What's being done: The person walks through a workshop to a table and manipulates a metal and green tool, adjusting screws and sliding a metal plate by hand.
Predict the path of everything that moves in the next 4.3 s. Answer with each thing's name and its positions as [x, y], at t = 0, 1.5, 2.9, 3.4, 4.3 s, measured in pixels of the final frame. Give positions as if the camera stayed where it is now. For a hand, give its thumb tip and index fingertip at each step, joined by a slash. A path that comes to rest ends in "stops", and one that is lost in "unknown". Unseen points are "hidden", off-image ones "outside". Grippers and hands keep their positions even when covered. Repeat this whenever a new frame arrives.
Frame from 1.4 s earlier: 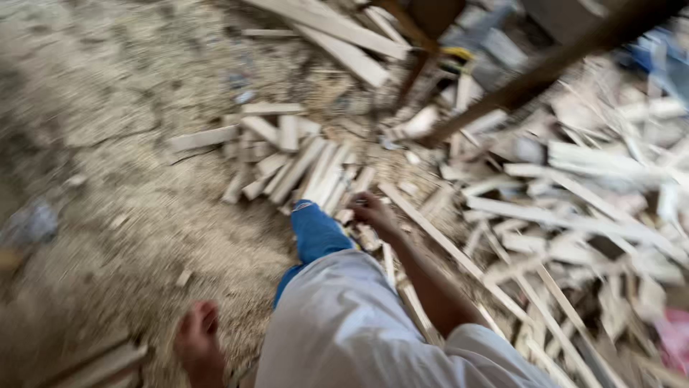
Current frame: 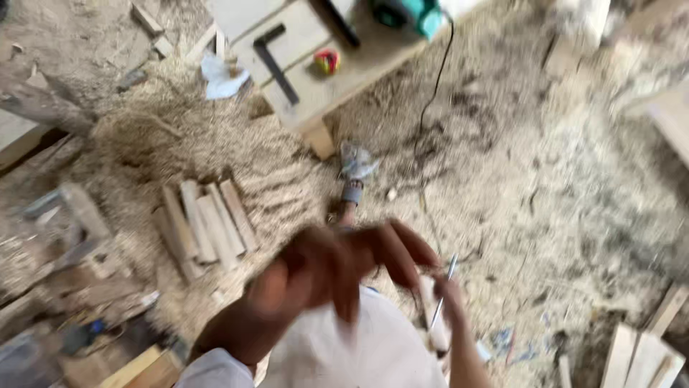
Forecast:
green electric planer: [407, 15] outside outside outside outside
metal T-handle socket wrench: [444, 291] hidden outside outside outside
left hand: [257, 292]/[334, 329] outside [423, 13]/[410, 26] [434, 3]/[417, 13] outside/[413, 7]
right hand: [432, 272]/[428, 277] outside [453, 1]/[455, 3] outside outside

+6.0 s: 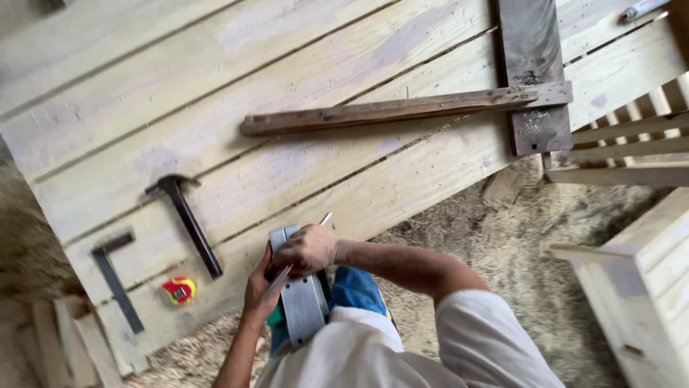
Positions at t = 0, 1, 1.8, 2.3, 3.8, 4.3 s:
green electric planer: [297, 289] [319, 281] [316, 281] [309, 288] [310, 281] [311, 278]
metal T-handle socket wrench: [298, 257] [325, 250] [310, 254] [309, 257] [298, 255] [285, 253]
left hand: [291, 270]/[271, 241] [303, 262]/[293, 238] [301, 268]/[286, 241] [301, 271]/[292, 249] [289, 268]/[283, 241] [293, 265]/[292, 243]
right hand: [291, 280]/[283, 264] [326, 253]/[326, 252] [312, 264]/[316, 254] [294, 262]/[301, 257] [289, 260]/[299, 259] [283, 261]/[285, 257]

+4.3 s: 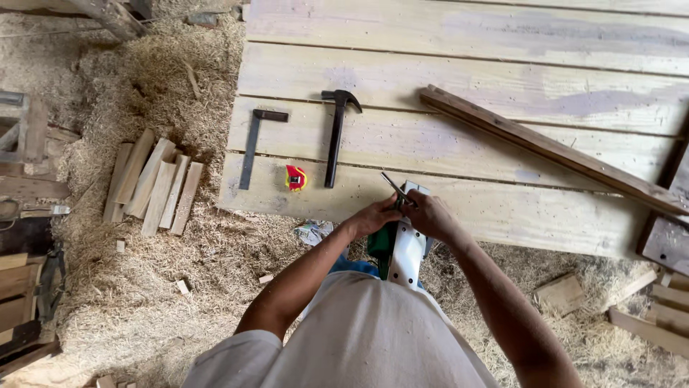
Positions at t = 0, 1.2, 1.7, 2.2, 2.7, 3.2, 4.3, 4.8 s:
metal T-handle socket wrench: [408, 200] [407, 195] [425, 214] [420, 207] [436, 220] [427, 215] [437, 212] [431, 222]
right hand: [404, 205]/[404, 205] [410, 201]/[406, 193] [420, 210]/[420, 215] [410, 218]/[393, 211] [426, 216]/[429, 220] [432, 231]/[413, 225] [434, 224]/[434, 219] [417, 225]/[420, 218]

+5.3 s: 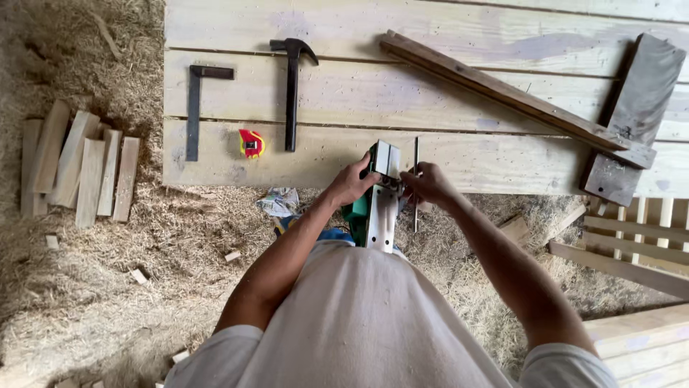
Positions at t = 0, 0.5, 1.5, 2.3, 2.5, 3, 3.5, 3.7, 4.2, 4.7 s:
green electric planer: [380, 197] [381, 193] [377, 197] [378, 194] [378, 195] [372, 195] [369, 194] [370, 185] [368, 174] [372, 192]
metal T-handle socket wrench: [416, 181] [411, 173] [392, 160] [400, 177] [401, 173] [443, 148] [427, 156] stops
left hand: [381, 173]/[367, 148] [384, 175]/[370, 149] [374, 170]/[368, 159] [380, 172]/[366, 148] [383, 172]/[368, 147] [368, 173]/[361, 151] [368, 168]/[365, 161] [372, 168]/[363, 150] [367, 162]/[361, 159] [367, 161]/[366, 160]
right hand: [405, 172]/[409, 177] [400, 183]/[397, 175] [384, 181]/[367, 178] [396, 166]/[395, 176] [391, 173]/[391, 172] [433, 146]/[435, 144] [380, 177]/[386, 175] [369, 171]/[375, 170] [373, 167]/[371, 161] [377, 176]/[381, 174]

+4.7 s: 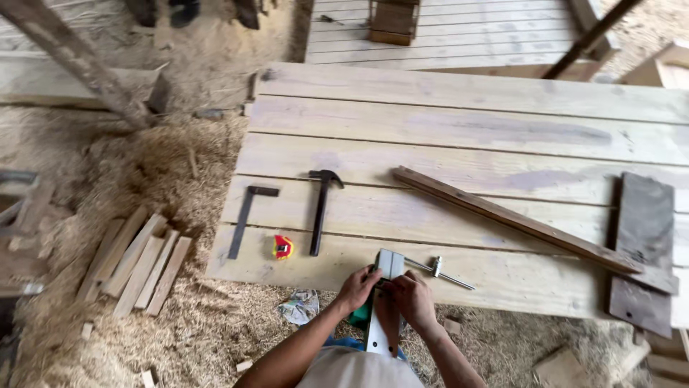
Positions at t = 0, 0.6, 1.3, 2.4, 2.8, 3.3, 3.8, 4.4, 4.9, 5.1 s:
green electric planer: [384, 302] [383, 299] [383, 287] [384, 292] [384, 293] [384, 294] [384, 295] stops

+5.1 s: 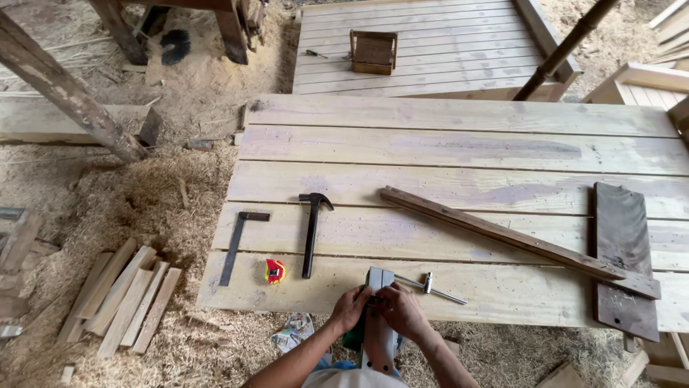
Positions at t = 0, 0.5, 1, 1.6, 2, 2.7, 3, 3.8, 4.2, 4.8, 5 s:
green electric planer: [378, 321] [378, 323] [376, 321] [377, 318] [378, 320] [377, 319] [376, 322] [378, 314] [381, 296] [376, 305] [376, 309]

